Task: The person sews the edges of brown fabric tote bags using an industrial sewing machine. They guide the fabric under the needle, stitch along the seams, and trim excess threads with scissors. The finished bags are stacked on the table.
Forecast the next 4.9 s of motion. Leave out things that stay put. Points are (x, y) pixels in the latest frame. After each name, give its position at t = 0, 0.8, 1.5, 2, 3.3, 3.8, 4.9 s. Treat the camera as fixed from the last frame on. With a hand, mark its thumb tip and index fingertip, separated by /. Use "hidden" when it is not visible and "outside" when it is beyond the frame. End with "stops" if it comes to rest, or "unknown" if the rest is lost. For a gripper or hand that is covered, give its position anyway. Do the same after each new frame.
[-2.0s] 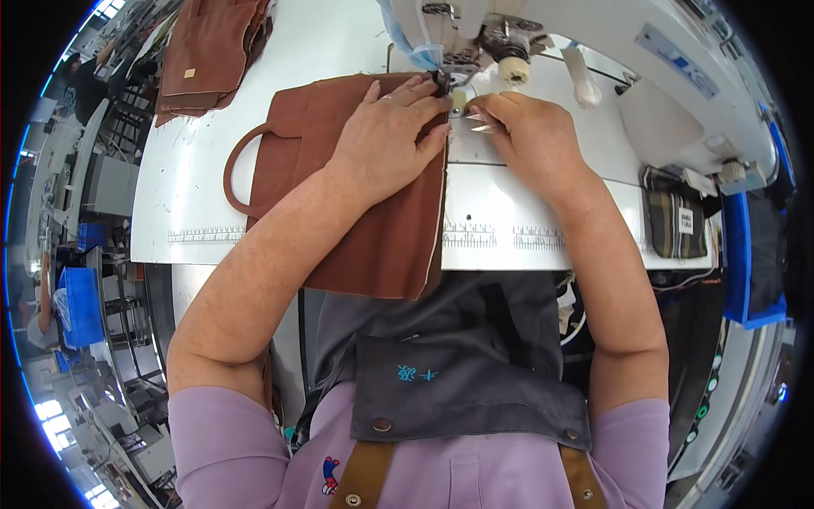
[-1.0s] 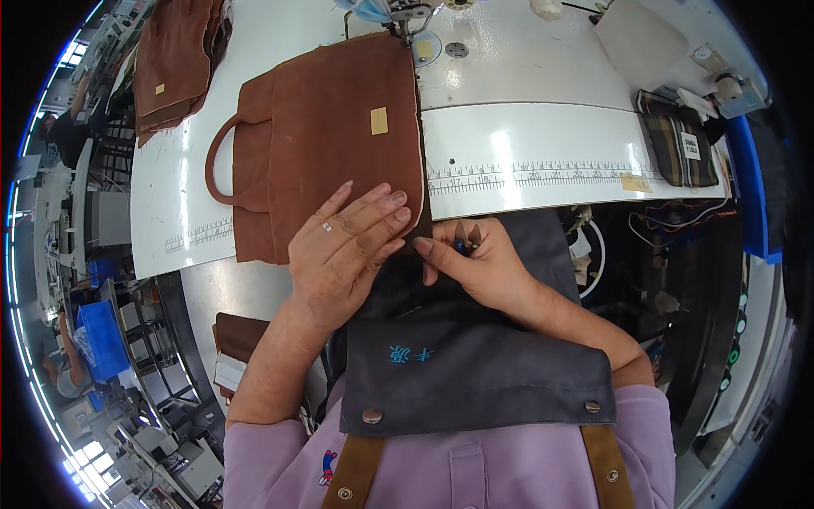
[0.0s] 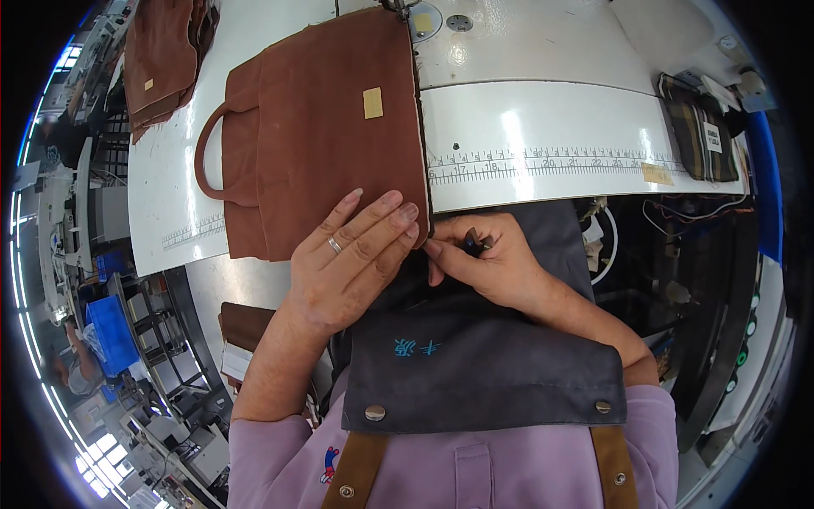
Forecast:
metal thread snips: (474, 243) (474, 244) (465, 249) (458, 252) (457, 289) (448, 296) (475, 279)
left hand: (393, 240)/(410, 227) (395, 247)/(406, 231) (387, 240)/(399, 222) (390, 233)/(395, 221) (392, 237)/(400, 224) (361, 204)/(345, 171) (416, 190)/(428, 129)
right hand: (425, 247)/(417, 256) (422, 251)/(413, 250) (420, 254)/(415, 245) (413, 262)/(409, 255) (435, 259)/(429, 235) (434, 230)/(426, 229) (460, 235)/(455, 224)

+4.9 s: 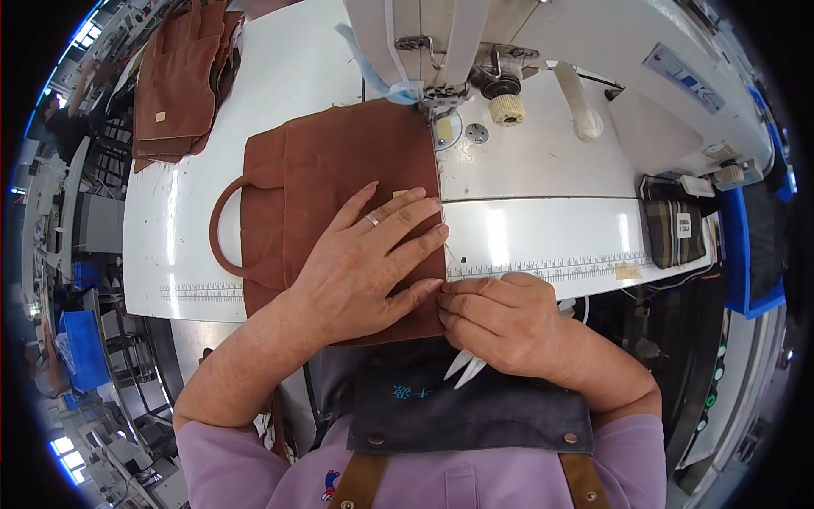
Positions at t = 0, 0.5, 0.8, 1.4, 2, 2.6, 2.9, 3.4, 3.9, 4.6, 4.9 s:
brown fabric tote bag: (341, 216) (337, 167) (331, 139) (330, 103) (325, 94) (326, 97) (317, 109) (306, 119) (310, 203) (313, 201) (316, 206)
metal thread snips: (471, 364) (470, 279) (465, 234) (475, 192) (471, 172) (473, 171) (470, 170) (469, 166) (484, 149) (452, 154) (444, 149)
left hand: (422, 283)/(439, 231) (421, 207)/(435, 165) (410, 162)/(420, 128) (410, 152)/(418, 137) (403, 147)/(420, 129) (400, 143)/(418, 125) (402, 147)/(419, 125) (393, 141)/(406, 113) (411, 174)/(404, 138) (407, 158)/(410, 134) (398, 181)/(415, 145)
right hand: (459, 326)/(456, 318) (459, 257)/(463, 247) (451, 214)/(460, 207) (453, 175)/(446, 157) (455, 158)/(451, 141) (454, 160)/(448, 139) (454, 160)/(449, 139) (452, 156)/(450, 141) (461, 152)/(470, 125) (456, 153)/(458, 146) (465, 156)/(461, 148)

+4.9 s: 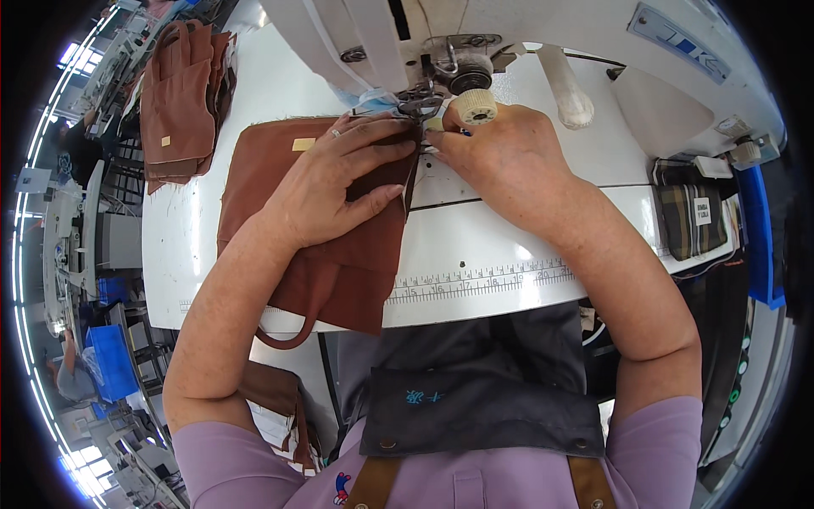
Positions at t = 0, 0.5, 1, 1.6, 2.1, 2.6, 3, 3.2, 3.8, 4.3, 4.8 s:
brown fabric tote bag: (315, 219) (334, 226) (346, 211) (341, 200) (340, 166) (334, 167) (333, 168) (335, 165) (330, 131) (301, 144) (292, 196)
metal thread snips: (439, 150) (469, 181) (472, 186) (478, 194) (466, 177) (479, 223) (476, 216) (479, 206) (471, 185) (456, 178) (435, 182)
left hand: (394, 188)/(409, 149) (414, 190)/(411, 143) (412, 162)/(407, 122) (404, 204)/(416, 171) (403, 152)/(409, 124) (395, 183)/(411, 159) (390, 190)/(410, 164) (405, 202)/(421, 162) (394, 149)/(404, 118) (381, 148)/(382, 123) (367, 274)/(369, 214)
right hand: (461, 155)/(456, 148) (456, 171)/(439, 146) (467, 177)/(440, 159) (464, 183)/(443, 168) (467, 169)/(435, 137) (467, 203)/(443, 191) (466, 200)/(445, 190) (467, 185)/(446, 170) (458, 170)/(441, 145) (447, 162)/(445, 151) (433, 168)/(433, 154)

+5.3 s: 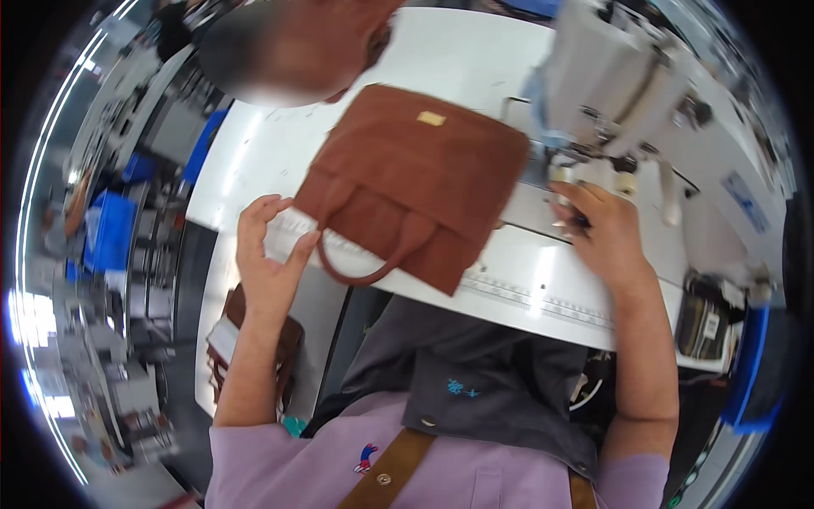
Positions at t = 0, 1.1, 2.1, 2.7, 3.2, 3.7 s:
brown fabric tote bag: (410, 185) (261, 288) (284, 331) stops
metal thread snips: (571, 219) (612, 200) (590, 225) (577, 238) (574, 236) (561, 245)
left hand: (311, 235)/(287, 208) (201, 316)/(214, 307) (246, 134)/(234, 126) (390, 4)/outside (270, 1)/outside (285, 11)/(301, 6)
right hand: (561, 208)/(556, 191) (595, 191)/(583, 172) (575, 214)/(566, 191) (560, 221)/(555, 202) (558, 216)/(554, 197) (535, 227)/(526, 205)

